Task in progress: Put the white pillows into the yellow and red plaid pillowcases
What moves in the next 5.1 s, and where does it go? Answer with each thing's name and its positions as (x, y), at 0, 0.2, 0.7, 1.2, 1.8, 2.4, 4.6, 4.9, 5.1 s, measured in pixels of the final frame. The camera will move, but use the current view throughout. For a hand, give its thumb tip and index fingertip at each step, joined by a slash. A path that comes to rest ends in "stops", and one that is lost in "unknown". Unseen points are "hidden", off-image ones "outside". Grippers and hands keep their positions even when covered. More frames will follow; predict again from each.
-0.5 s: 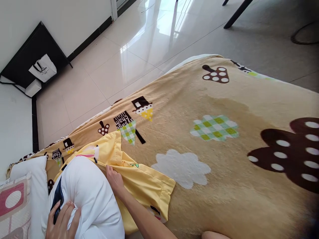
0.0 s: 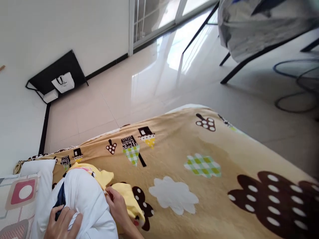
white pillow with navy trim: (82, 206) (87, 214) outside (96, 236) outside outside outside outside outside
yellow cartoon pillowcase: (111, 186) (99, 180) (94, 181) (90, 186) (94, 185) (102, 184) hidden (109, 196) (110, 198)
right hand: (106, 193)/(105, 197) (93, 191)/(95, 196) (108, 195)/(103, 187) outside/(84, 203) outside/(94, 199) outside/(79, 210) outside/(109, 232) (116, 230)/(112, 224) (120, 228)/(117, 219)

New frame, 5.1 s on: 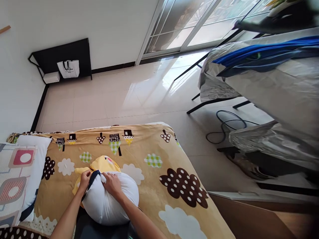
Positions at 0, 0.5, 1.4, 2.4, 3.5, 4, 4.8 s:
white pillow with navy trim: (110, 198) (104, 199) (109, 206) (104, 203) (99, 209) (99, 208) (90, 193)
yellow cartoon pillowcase: (102, 165) (103, 167) (104, 170) (101, 169) (101, 172) (103, 172) (99, 167)
left hand: (94, 171)/(89, 177) (91, 176)/(88, 181) (86, 182)/(89, 181) (81, 187)/(84, 188) (93, 182)/(94, 180) (97, 181)/(101, 180) (89, 169)/(91, 168)
right hand: (103, 182)/(101, 178) (95, 181)/(93, 178) (97, 197)/(94, 183) (95, 194)/(93, 180) (97, 207)/(97, 188) (96, 189)/(94, 187) (92, 192)/(89, 181)

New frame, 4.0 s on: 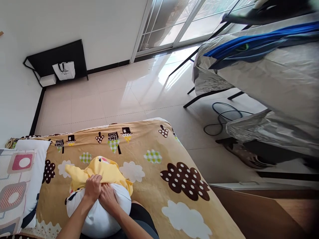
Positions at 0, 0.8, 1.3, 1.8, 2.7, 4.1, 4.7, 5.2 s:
white pillow with navy trim: (100, 209) (91, 195) (89, 188) (87, 187) (86, 187) (90, 185) (96, 186) (102, 189)
yellow cartoon pillowcase: (102, 172) (98, 167) (96, 164) (95, 164) (92, 164) (91, 160) (91, 161) (93, 163)
left hand: (97, 182)/(101, 181) (88, 171)/(91, 169) (88, 169)/(90, 168) (88, 172)/(91, 170) (90, 173)/(90, 173) (79, 178)/(85, 172) (84, 177)/(80, 171) (83, 185)/(84, 179)
right hand: (96, 190)/(94, 188) (93, 193)/(89, 182) (95, 181)/(91, 172) (93, 192)/(89, 183) (93, 177)/(90, 172) (100, 171)/(97, 168) (98, 176)/(96, 165) (100, 180)/(96, 172)

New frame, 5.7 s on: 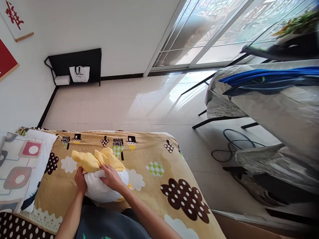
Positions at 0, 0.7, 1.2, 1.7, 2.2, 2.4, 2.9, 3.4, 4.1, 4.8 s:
white pillow with navy trim: (105, 185) (105, 181) (105, 182) (103, 184) (107, 184) (106, 184) (103, 183) (93, 182) (85, 181) (83, 181)
yellow cartoon pillowcase: (100, 161) (100, 163) (101, 167) (102, 168) (101, 170) (102, 168) (97, 167) (88, 163) (86, 163) (90, 167)
right hand: (102, 177)/(99, 168) (109, 165)/(107, 162) (116, 171)/(114, 172) (112, 176)/(111, 178) (122, 178)/(118, 171) (121, 176)/(116, 171) (117, 172)/(113, 167) (104, 168)/(101, 169) (100, 175)/(97, 173) (97, 187)/(97, 187)

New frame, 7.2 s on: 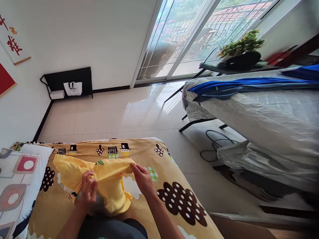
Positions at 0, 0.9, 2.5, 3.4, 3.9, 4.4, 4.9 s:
white pillow with navy trim: (97, 200) (92, 193) (107, 178) (105, 180) (97, 172) (97, 170) (98, 175)
yellow cartoon pillowcase: (100, 179) (95, 177) (106, 182) (105, 180) (97, 174) (98, 170) (98, 172)
right hand: (132, 164)/(127, 165) (104, 157)/(103, 154) (134, 180)/(132, 183) (123, 163)/(123, 166) (120, 166)/(121, 163) (114, 184)/(112, 175) (117, 195)/(116, 195)

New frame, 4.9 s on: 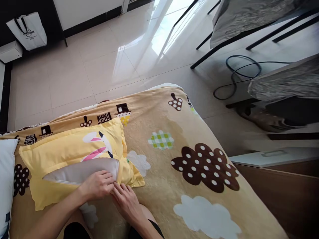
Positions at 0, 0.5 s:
left hand: (112, 186)/(111, 188) (114, 178)/(113, 178)
right hand: (113, 191)/(110, 190) (128, 197)/(126, 198)

